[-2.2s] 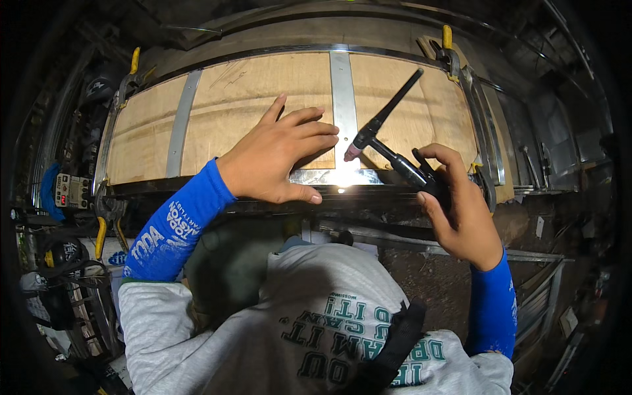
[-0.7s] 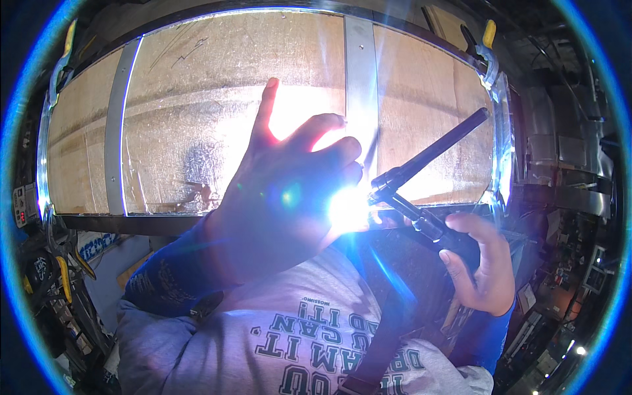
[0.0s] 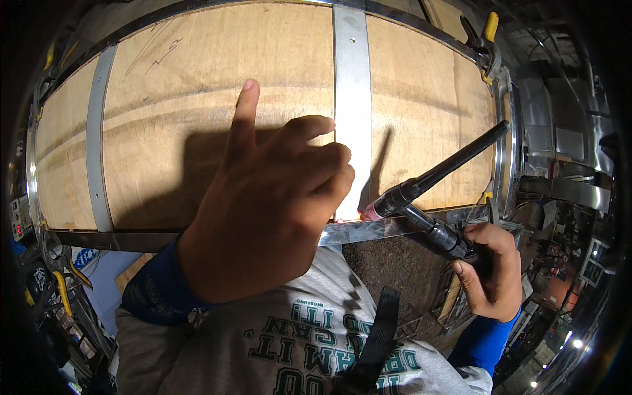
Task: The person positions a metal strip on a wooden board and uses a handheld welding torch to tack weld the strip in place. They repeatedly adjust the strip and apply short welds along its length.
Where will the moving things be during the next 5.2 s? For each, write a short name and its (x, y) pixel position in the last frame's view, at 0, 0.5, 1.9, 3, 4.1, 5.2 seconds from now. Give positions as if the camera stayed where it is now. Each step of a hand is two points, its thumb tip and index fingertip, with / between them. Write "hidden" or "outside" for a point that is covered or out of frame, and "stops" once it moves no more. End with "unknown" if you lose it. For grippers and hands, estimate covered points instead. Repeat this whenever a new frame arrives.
black TIG welding torch with pink nozzle: (413, 213) (411, 211) (494, 151) hidden (419, 41) (434, 32)
left hand: (317, 193)/(340, 176) (349, 222)/(342, 178) (350, 55)/(352, 6) (363, 33)/(356, 30) (355, 23)/(350, 25) (397, 9)/(362, 21)
right hand: (455, 264)/(470, 234) (459, 258)/(469, 231) (499, 228)/(521, 191) unknown

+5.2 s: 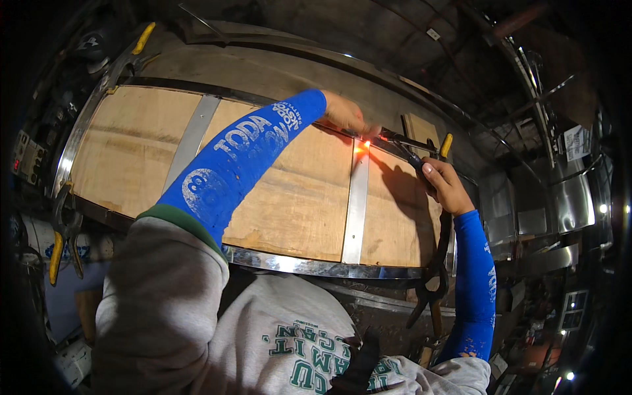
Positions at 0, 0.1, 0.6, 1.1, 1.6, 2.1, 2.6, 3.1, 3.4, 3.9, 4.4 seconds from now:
black TIG welding torch with pink nozzle: (403, 150) (404, 156) (389, 153) (388, 154) (390, 153) (428, 141) (534, 253) (439, 320) (400, 305) (351, 314) (307, 297)
left hand: (382, 133)/(357, 138) (384, 108)/(357, 122) (382, 95)/(359, 117) (384, 93)/(360, 118) (385, 94)/(360, 118) (380, 88)/(360, 118) (354, 158)/(356, 124) (355, 156)/(356, 117) (314, 173)/(329, 122) (269, 326)/(266, 323) (266, 361)/(259, 355)
right hand: (419, 165)/(420, 181) (417, 168)/(424, 182) (402, 164)/(409, 181) (401, 160)/(406, 178) (401, 161)/(403, 177) (440, 170)/(437, 175) (511, 291)/(527, 270) (410, 342)/(429, 335) (385, 340)/(406, 322) (341, 341)/(352, 322) (312, 332)/(320, 310)

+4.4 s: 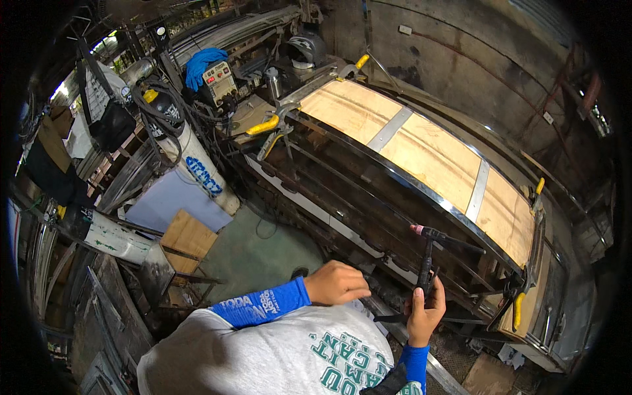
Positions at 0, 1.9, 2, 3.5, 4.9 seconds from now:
black TIG welding torch with pink nozzle: (429, 253) (396, 186) (396, 185) (404, 185) (405, 180)
left hand: (368, 295)/(364, 289) (354, 69)/(383, 104) (353, 71)/(383, 107) (355, 81)/(382, 117) (371, 75)/(398, 109)
right hand: (417, 289)/(431, 274) (407, 202)/(418, 189) (406, 202)/(417, 188) (417, 204)/(425, 183) (417, 203)/(425, 175)

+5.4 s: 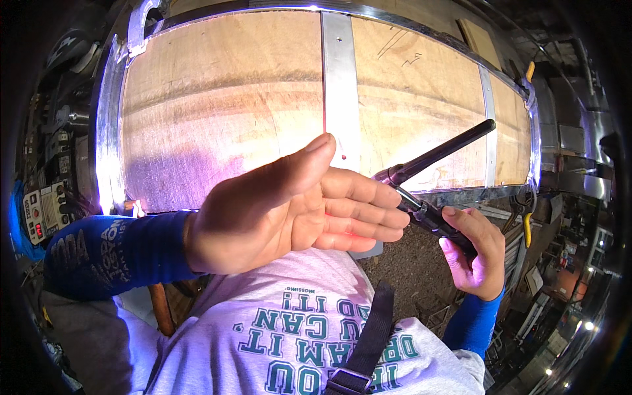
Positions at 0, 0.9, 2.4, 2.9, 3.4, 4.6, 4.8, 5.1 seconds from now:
black TIG welding torch with pink nozzle: (407, 198) (403, 199) (412, 202) (420, 203) (399, 199) (415, 199) (407, 204) (395, 196)

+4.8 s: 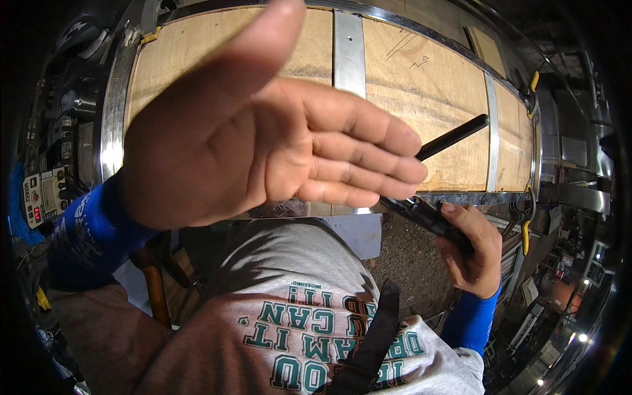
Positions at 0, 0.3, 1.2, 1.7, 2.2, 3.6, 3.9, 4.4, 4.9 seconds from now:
black TIG welding torch with pink nozzle: (409, 203) (397, 196) (409, 201) (406, 202) (407, 196) (400, 198) (401, 193) (462, 180) (519, 247)
left hand: outside/(400, 145) (332, 96)/(384, 210) (307, 59)/(392, 188) (273, 43)/(384, 180) outside/(387, 129) (285, 35)/(378, 188) outside/(372, 128) unknown
right hand: (439, 237)/(444, 203) (439, 237)/(438, 205) (438, 234)/(439, 203) (434, 237)/(436, 205) (439, 235)/(444, 202) (434, 237)/(435, 205) (433, 230)/(442, 199) (462, 236)/(495, 205) (500, 283)/(518, 268)

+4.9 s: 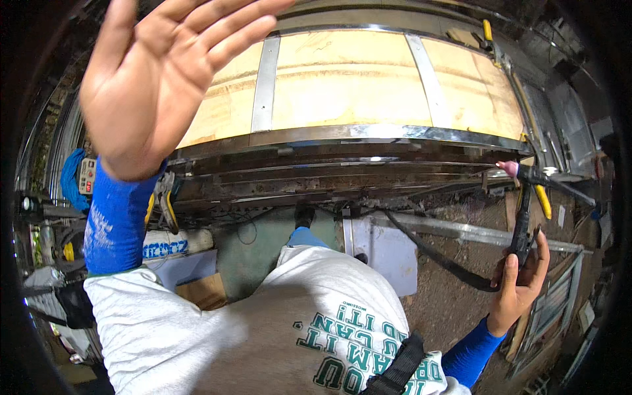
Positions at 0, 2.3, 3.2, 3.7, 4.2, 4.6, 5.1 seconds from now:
black TIG welding torch with pink nozzle: (524, 197) (484, 141) (480, 134) (484, 132) (481, 134) (481, 132) (490, 137)
left hand: outside (428, 77)/(473, 135) (398, 64)/(466, 105) (363, 62)/(437, 70) (404, 67)/(464, 110) (370, 61)/(442, 72) (386, 60)/(457, 91)
right hand: (512, 254)/(535, 230) (518, 166)/(510, 139) (516, 158)/(509, 131) (517, 156)/(513, 128) (515, 159)/(507, 129) stops

